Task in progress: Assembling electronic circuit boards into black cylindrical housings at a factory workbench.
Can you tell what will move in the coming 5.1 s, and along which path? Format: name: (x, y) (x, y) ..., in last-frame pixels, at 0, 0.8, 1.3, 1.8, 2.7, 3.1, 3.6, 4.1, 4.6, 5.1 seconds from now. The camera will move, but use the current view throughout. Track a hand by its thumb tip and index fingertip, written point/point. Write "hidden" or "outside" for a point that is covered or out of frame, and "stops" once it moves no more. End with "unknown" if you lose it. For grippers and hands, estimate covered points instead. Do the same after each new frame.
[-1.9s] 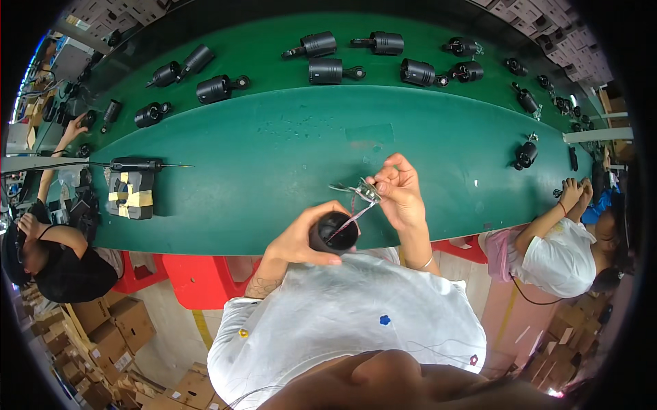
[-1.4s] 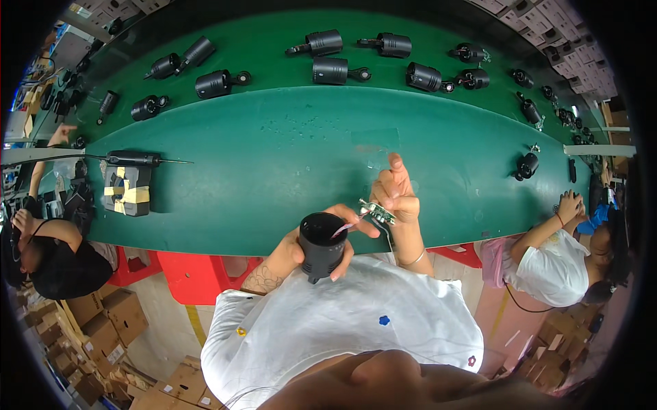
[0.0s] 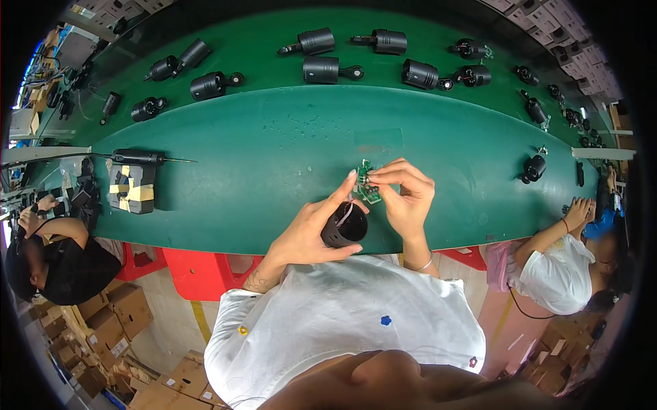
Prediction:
black cylindrical housing: (344, 225) (359, 222) (355, 218) (361, 209) (376, 214) (383, 216) (385, 214) (393, 218) (394, 220) (402, 227)
green wired circuit board: (366, 184) (376, 203) (370, 210) (376, 205) (375, 216) (382, 217) (386, 215) (394, 220) (400, 223) (409, 230)
left hand: (356, 249)/(352, 174) (363, 252)/(345, 187) (364, 248)/(366, 190) (379, 232)/(379, 191) (391, 219)/(391, 197) (395, 223)/(394, 199) (396, 224)/(396, 196) (402, 224)/(404, 201) (407, 229)/(400, 198) (417, 235)/(408, 198)
right hand: (369, 185)/(373, 178) (376, 209)/(385, 202) (375, 216)/(379, 212) (379, 216)/(383, 212) (384, 223)/(381, 225) (391, 223)/(389, 223) (392, 217)/(389, 219) (401, 223)/(398, 224) (409, 221)/(419, 214) (411, 240)/(417, 236)

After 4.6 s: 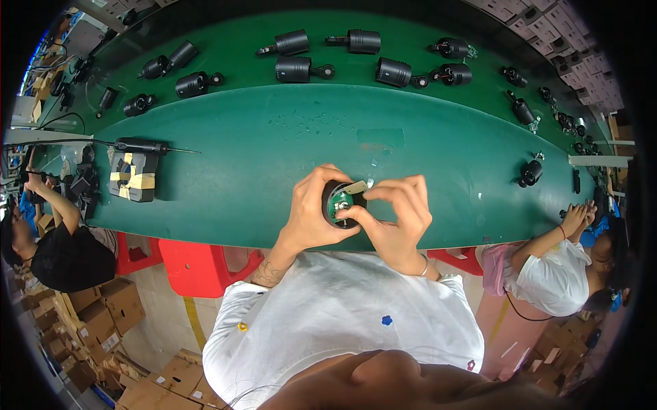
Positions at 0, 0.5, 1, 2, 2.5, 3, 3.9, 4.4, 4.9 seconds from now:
black cylindrical housing: (342, 204) (348, 210) (350, 208) (360, 210) (366, 208) (368, 206) (372, 201) (368, 204) (372, 211)
green wired circuit board: (342, 204) (351, 211) (354, 208) (360, 209) (363, 205) (369, 206) (378, 204) (381, 204) (381, 212)
left hand: (357, 215)/(346, 181) (367, 221)/(350, 179) (369, 213)/(355, 177) (371, 221)/(360, 163) (372, 219)/(369, 151) (380, 221)/(362, 145) (380, 221)/(373, 158) (385, 212)/(377, 181) (388, 209)/(377, 188)
right hand: (353, 203)/(361, 195) (355, 222)/(357, 216) (365, 210)/(363, 209) (361, 218)/(362, 193) (365, 214)/(364, 190) (370, 214)/(372, 195) (384, 211)/(385, 202) (385, 212)/(391, 198) (375, 220)/(377, 214)

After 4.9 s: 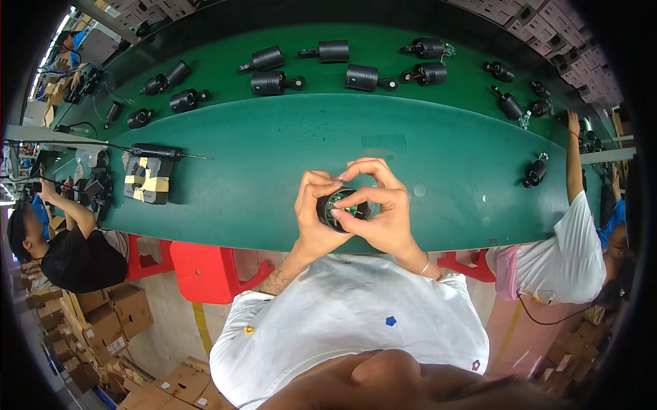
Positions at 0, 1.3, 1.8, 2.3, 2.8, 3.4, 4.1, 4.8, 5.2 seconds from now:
black cylindrical housing: (339, 209) (368, 211) (376, 212) (403, 190) (432, 183) (455, 172) (458, 170) (478, 137) (473, 93)
green wired circuit board: (343, 209) (364, 208) (368, 207) (376, 192) hidden hidden hidden hidden hidden
left hand: (358, 208)/(339, 187) (369, 204)/(359, 193) (374, 206)/(367, 193) (382, 224)/(376, 188) (395, 219)/(388, 179) (416, 230)/(405, 180) (435, 219)/(418, 171) (415, 213)/(419, 180) (441, 242)/(464, 231)
right hand: (338, 217)/(338, 211) (353, 215)/(367, 187) (354, 219)/(364, 180) (378, 191)/(395, 154) (392, 188)/(427, 171) (413, 176)/(445, 167) (412, 177)/(438, 173) (435, 138)/(446, 135) (458, 85)/(463, 80)

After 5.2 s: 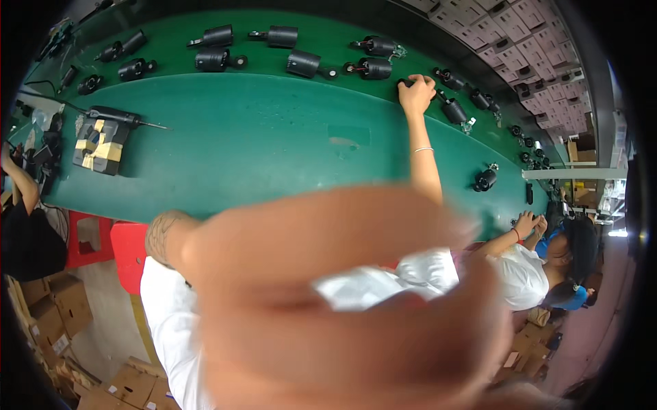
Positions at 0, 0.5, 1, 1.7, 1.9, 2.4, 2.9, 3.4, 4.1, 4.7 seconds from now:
black cylindrical housing: (411, 87) (412, 68) stops
black cylindrical housing: (380, 46) (376, 43) (375, 39) (421, 64) (400, 144) (336, 193) (343, 200) (344, 202) (325, 221) (357, 213)
green wired circuit board: (399, 51) hidden hidden (363, 81) (383, 98) (344, 160) (364, 179) (359, 164) (368, 195) (327, 161)
left hand: (332, 220)/(355, 209) (266, 221)/(271, 217) (219, 265)/(221, 271) (252, 319)/(256, 323) (319, 170)/(319, 114) (338, 215)/(334, 151) (339, 207)/(348, 168) (350, 224)/(334, 171) (282, 233)/(330, 175) (353, 237)/(362, 190)
right hand: (402, 83)/(409, 79) (369, 43)/(383, 37) (363, 42)/(383, 33) (382, 82)/(425, 58) (363, 170)/(413, 135) (394, 187)/(394, 158) (374, 177)/(374, 169) (368, 160)/(371, 156) (391, 172)/(388, 158) (374, 175)/(377, 155)

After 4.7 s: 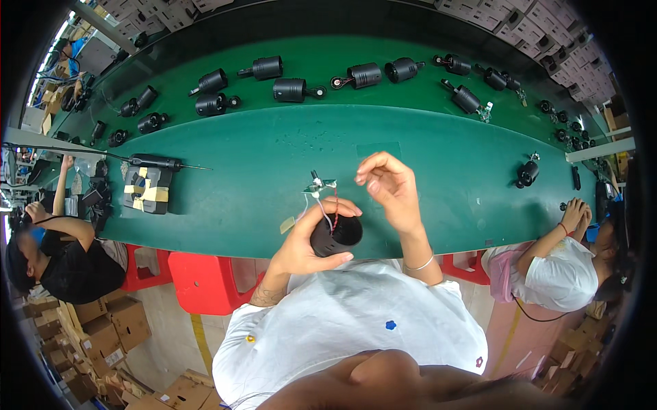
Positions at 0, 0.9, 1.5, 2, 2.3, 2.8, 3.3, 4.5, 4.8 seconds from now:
black cylindrical housing: (336, 235) (329, 231) (335, 253) (357, 248) (359, 237) (365, 236) (371, 240) (389, 236) (389, 228)
green wired circuit board: (319, 187) (354, 196) (370, 206) (372, 201) (377, 192) (375, 194) (408, 211) (406, 222) (399, 227)
left hand: (349, 260)/(352, 210) (341, 246)/(340, 207) (319, 284)/(356, 234) (364, 260)/(373, 221) (371, 253)/(361, 197) (376, 250)/(354, 184) (384, 262)/(366, 200) (407, 263)/(398, 210) (408, 243)/(402, 202)
right hand: (358, 193)/(359, 172) (356, 196)/(356, 187) (376, 197)/(375, 141) (373, 198)/(372, 186) (379, 194)/(384, 186) (380, 205)/(384, 204) (407, 221)/(417, 216) (414, 229)/(418, 230) (411, 233)/(410, 235)

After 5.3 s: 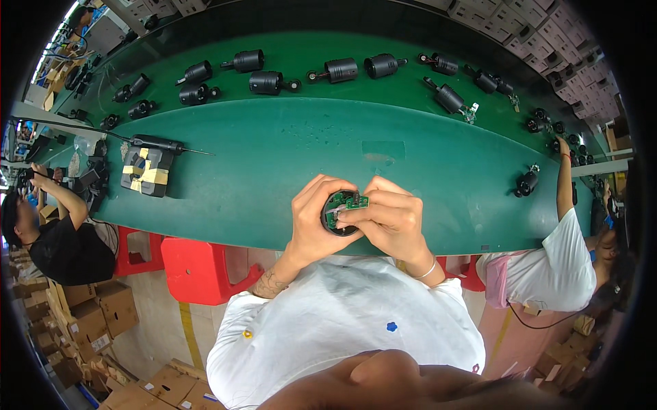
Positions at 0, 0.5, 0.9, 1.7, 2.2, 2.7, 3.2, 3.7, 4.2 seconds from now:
black cylindrical housing: (341, 213) (348, 209) (347, 208) (362, 216) (362, 208) (371, 205) (366, 213) (371, 213) (381, 213)
green wired circuit board: (338, 210) (345, 208) (345, 206) (361, 214) (361, 208) (373, 202) (370, 209) (383, 215) (382, 206)
left hand: (361, 218)/(355, 190) (365, 215)/(358, 187) (365, 210)/(359, 181) (381, 214)/(361, 168) (378, 213)/(345, 155) (381, 208)/(370, 167) (390, 218)/(382, 189) (389, 209)/(383, 189) (385, 203)/(383, 192)
right hand: (350, 219)/(340, 218) (356, 213)/(351, 212) (352, 212)/(350, 207) (361, 227)/(359, 199) (368, 212)/(372, 185) (382, 204)/(388, 194) (376, 216)/(381, 212) (371, 217)/(379, 219) (372, 217)/(374, 175)

